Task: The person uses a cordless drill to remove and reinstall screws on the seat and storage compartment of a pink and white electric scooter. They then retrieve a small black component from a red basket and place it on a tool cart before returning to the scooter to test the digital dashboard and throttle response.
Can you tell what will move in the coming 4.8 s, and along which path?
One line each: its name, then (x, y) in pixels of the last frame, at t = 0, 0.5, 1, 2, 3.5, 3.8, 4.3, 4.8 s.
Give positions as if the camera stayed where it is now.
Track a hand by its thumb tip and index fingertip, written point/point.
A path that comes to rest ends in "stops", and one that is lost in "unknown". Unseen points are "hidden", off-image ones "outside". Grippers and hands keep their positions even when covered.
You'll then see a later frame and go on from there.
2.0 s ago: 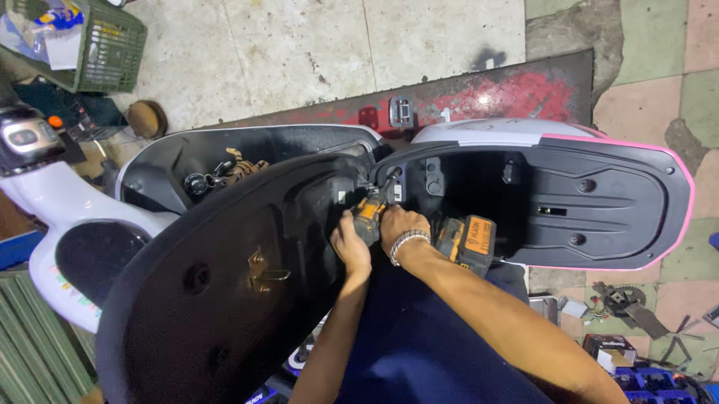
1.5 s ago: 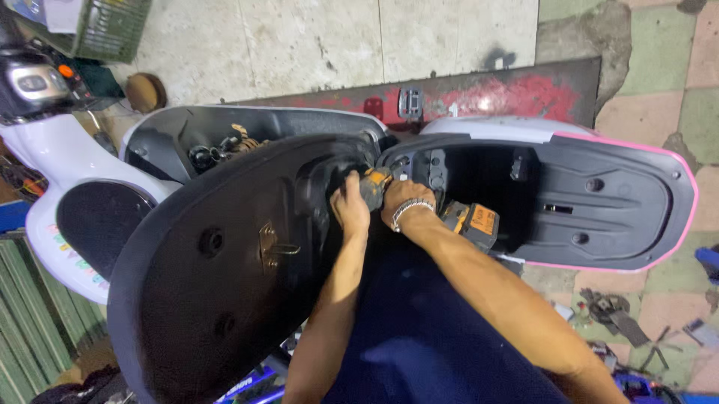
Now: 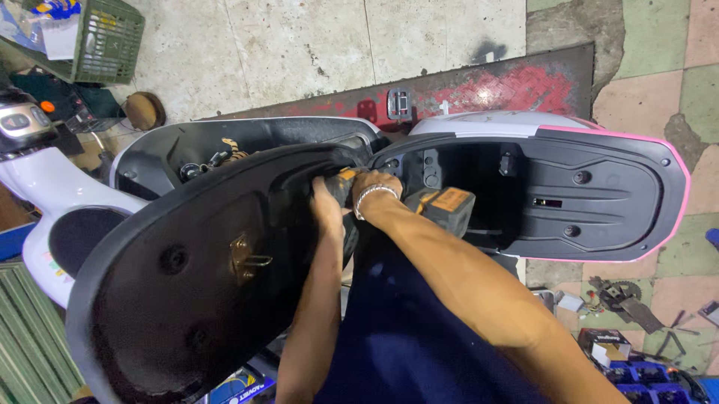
orange and black impact wrench: (344, 185) (357, 192) (373, 192) (372, 188) (463, 317) (448, 334) (442, 326) (431, 322)
black scooter seat: (208, 269) (208, 269) (208, 269) (208, 269) (307, 269) (304, 234) (309, 223) (328, 206)
left hand: (319, 177)/(335, 180) (332, 178)/(343, 195) (349, 177)/(357, 183) (347, 174)/(353, 180) (356, 288)/(317, 296) (317, 263)/(314, 261) (336, 271)/(326, 266) (351, 271)/(314, 264)
right hand: (361, 197)/(369, 183) (375, 211)/(382, 201) (388, 214)/(401, 203) (392, 204)/(399, 194) (471, 340)/(469, 324) (463, 353)/(458, 321) (452, 346)/(453, 324) (443, 341)/(442, 326)

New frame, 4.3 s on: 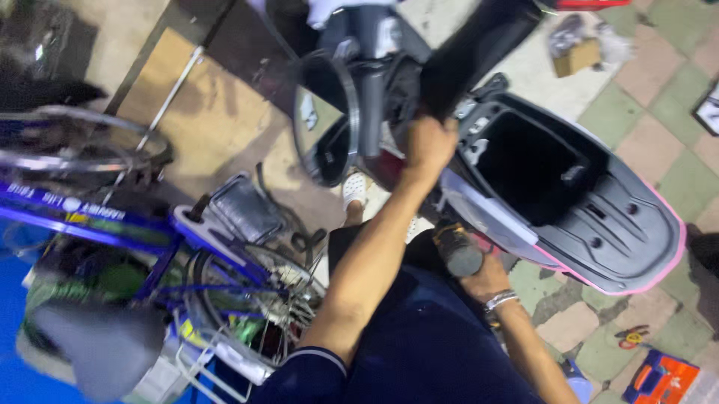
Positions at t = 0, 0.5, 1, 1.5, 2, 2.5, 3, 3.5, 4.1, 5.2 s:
orange and black impact wrench: (458, 249) (445, 243) (432, 193) (425, 202) (444, 236) (541, 342) (546, 324) (602, 288) (645, 269) (658, 264)
black scooter seat: (481, 54) (504, 57) (706, 46) stops
left hand: (452, 117)/(429, 113) (459, 130)/(422, 102) (391, 112)/(389, 105) (413, 95)/(413, 89) (407, 111)/(409, 107) (553, 213)/(554, 218) (603, 211)/(596, 218) (608, 242)/(591, 241) (619, 241)/(601, 240) (667, 240)/(655, 268)
right hand: (458, 269)/(466, 255) (447, 263)/(450, 252) (411, 199)/(425, 186) (403, 206)/(409, 205) (428, 238)/(433, 231) (521, 337)/(530, 324) (528, 319)/(539, 310) (598, 285)/(604, 286) (646, 266)/(635, 282) (670, 268)/(655, 281)

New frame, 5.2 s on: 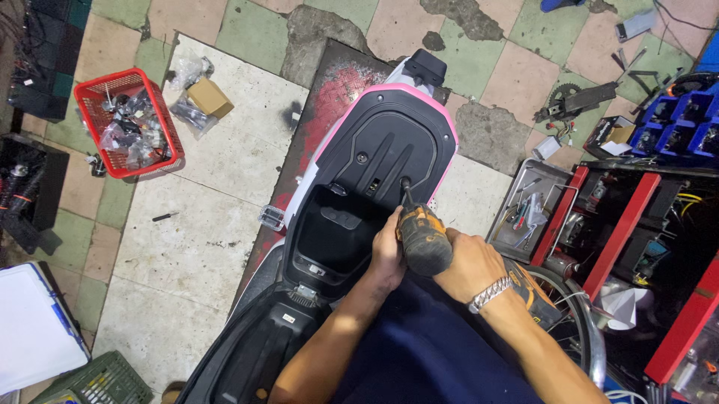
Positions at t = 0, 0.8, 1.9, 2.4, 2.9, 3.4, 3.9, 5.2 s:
orange and black impact wrench: (425, 239) (428, 260) (427, 260) (387, 230) (366, 220) (374, 207) (355, 209) (349, 208)
left hand: (395, 209)/(427, 217) (345, 192)/(362, 191) (353, 172)/(365, 172) (360, 168)/(360, 160) (324, 203)/(340, 184) (368, 208)/(356, 169) (336, 209)/(344, 171) (325, 215)/(340, 179)
right hand: (429, 262)/(444, 247) (424, 279)/(422, 247) (421, 277)/(418, 252) (390, 260)/(398, 229) (391, 248)/(396, 215) (398, 234)/(402, 205) (381, 227)/(393, 211) (379, 235)/(387, 217)

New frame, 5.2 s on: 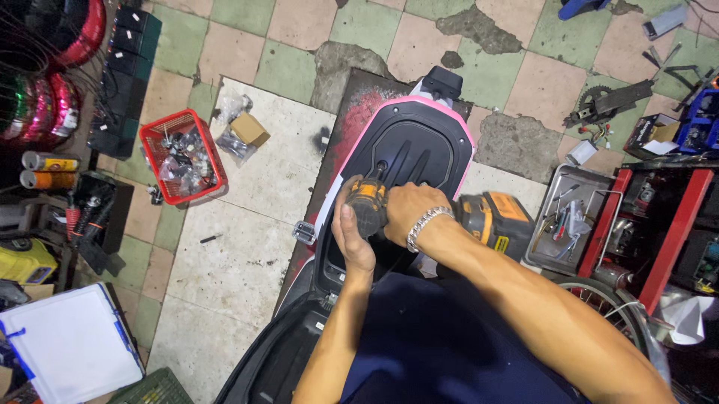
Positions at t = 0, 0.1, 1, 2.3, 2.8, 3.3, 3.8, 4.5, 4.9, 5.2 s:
orange and black impact wrench: (367, 204) (367, 208) (581, 209) (525, 181) stops
black scooter seat: (275, 359) (275, 359) (275, 359) (275, 359) outside (331, 262) (390, 206) (368, 261) stops
handful of metal sockets: hidden hidden hidden (499, 208) (434, 335) (443, 338) (450, 340) (347, 305) (363, 306) (360, 308)
left hand: (343, 207)/(357, 178) (343, 212)/(356, 183) (567, 207)/(556, 209) (502, 241)/(495, 243) (365, 389)/outside (401, 365)/(366, 394) (455, 339)/(445, 337) (360, 292)/(341, 303) (369, 309)/(355, 311) (346, 323)/(342, 322)
right hand: (395, 228)/(403, 212) (396, 227)/(404, 212) (576, 207)/(573, 200) (500, 217)/(491, 210) (440, 348)/(427, 335) (416, 374)/(400, 355) (441, 258)/(439, 259) (371, 303)/(370, 297) (352, 302)/(353, 300) (349, 301)/(348, 301)

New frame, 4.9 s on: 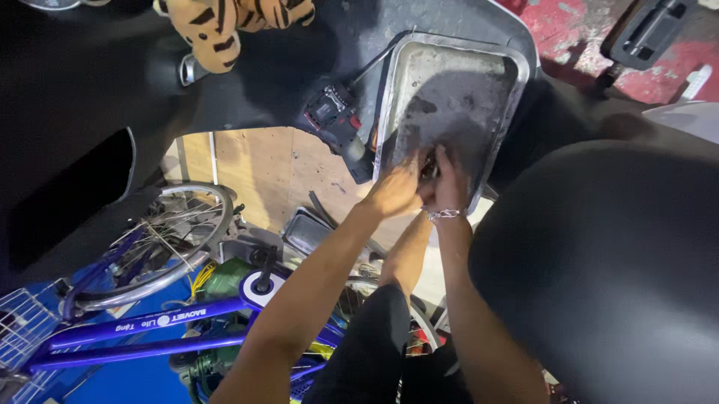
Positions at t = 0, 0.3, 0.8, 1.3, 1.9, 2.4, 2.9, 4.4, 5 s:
gray and red cordless driver: (338, 126) (338, 126) (338, 126) (338, 126) (339, 137) outside outside outside outside
shallow metal tray: (452, 118) (452, 118) (459, 133) (465, 127) (460, 131) hidden hidden hidden hidden
orange-handled screwdriver: (374, 135) (374, 135) (377, 122) (370, 116) (325, 149) (431, 362) outside outside outside
long screwdriver bit: (373, 63) (373, 63) (373, 63) (373, 63) (348, 60) outside outside outside outside
handful of metal sockets: (429, 168) (432, 172) (438, 175) (434, 178) (430, 234) outside hidden hidden hidden
left hand: (424, 179)/(413, 145) (408, 155)/(404, 139) (383, 150)/(379, 122) (377, 144)/(367, 120) (358, 148)/(344, 156) outside outside outside outside
right hand: (442, 151)/(438, 145) (444, 148)/(440, 141) (431, 161)/(435, 161) (426, 167)/(426, 169) (409, 226)/(413, 238) outside outside outside outside

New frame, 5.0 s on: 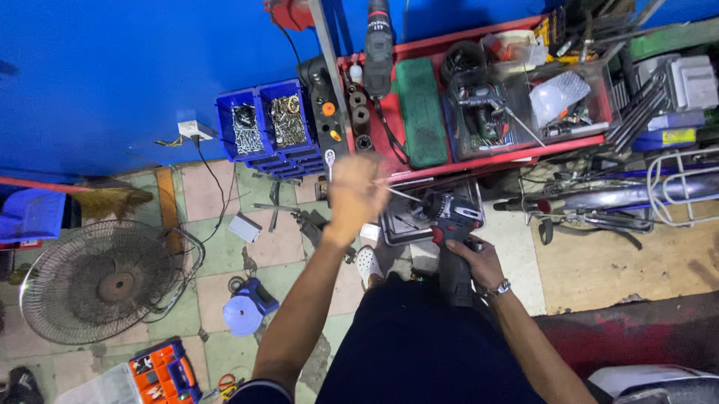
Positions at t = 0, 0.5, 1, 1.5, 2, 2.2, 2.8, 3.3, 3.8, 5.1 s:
gray and red cordless driver: (453, 241) (475, 246) (543, 251) (565, 261) (550, 237) (508, 215) (447, 168) (506, 181) (463, 138) (393, 140)
long screwdriver bit: (403, 194) (421, 215) (450, 195) (476, 182) hidden hidden hidden hidden hidden hidden
handful of metal sockets: hidden (500, 250) (570, 258) (593, 267) (566, 254) (554, 248) (518, 231) hidden hidden (459, 147)
green socket set case: (420, 113) (420, 113) (420, 113) (420, 113) (420, 113) (420, 113) (420, 113) (425, 110) (427, 91) (428, 100)
left hand: (384, 178)/(378, 163) (439, 227)/(436, 208) (455, 206)/(461, 196) (489, 194)/(491, 182) (553, 244)/(538, 242) (532, 241)/(500, 227) (467, 202)/(441, 180) (431, 154)/(412, 148) (429, 122)/(444, 126) (459, 163)/(446, 156)
right hand: (450, 244)/(450, 242) (475, 253)/(474, 247) (545, 250)/(540, 252) (566, 261)/(561, 266) (551, 235)/(545, 234) (526, 213)/(515, 218) (519, 205)/(505, 204) (503, 189)/(502, 193) (459, 150)/(460, 148) (448, 142)/(439, 131)

